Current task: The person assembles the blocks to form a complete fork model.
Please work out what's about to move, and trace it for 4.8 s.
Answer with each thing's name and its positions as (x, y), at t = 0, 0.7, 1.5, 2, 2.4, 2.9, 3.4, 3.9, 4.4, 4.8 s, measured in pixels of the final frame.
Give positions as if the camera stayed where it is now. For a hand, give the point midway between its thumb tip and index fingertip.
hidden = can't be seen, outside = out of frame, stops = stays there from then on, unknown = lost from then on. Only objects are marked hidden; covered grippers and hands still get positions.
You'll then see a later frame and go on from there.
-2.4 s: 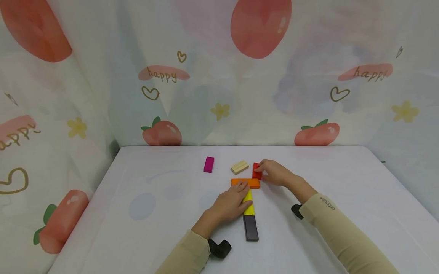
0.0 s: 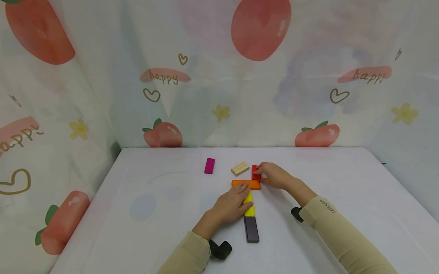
right hand: (265, 177) (260, 174) (251, 172) stops

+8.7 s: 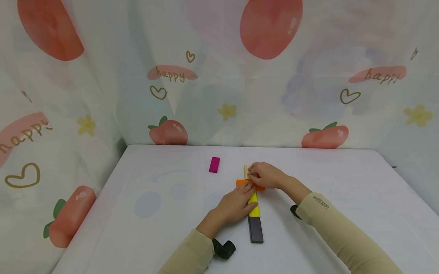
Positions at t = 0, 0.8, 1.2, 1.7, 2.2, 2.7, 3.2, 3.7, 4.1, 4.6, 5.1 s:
right hand: (256, 177) (258, 180) (257, 179) (258, 180) (252, 170) (250, 169) (261, 171) (264, 185) (262, 194) (262, 199) (262, 199)

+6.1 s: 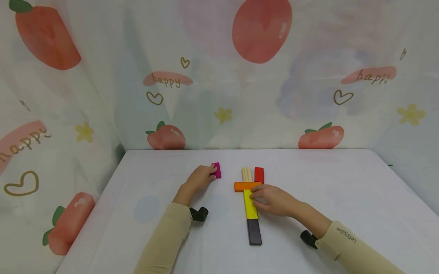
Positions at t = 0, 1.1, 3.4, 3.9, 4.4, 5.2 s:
magenta block: (216, 170) (224, 173) (234, 174) stops
left hand: (225, 172) (232, 175) (242, 178) (242, 178) unknown

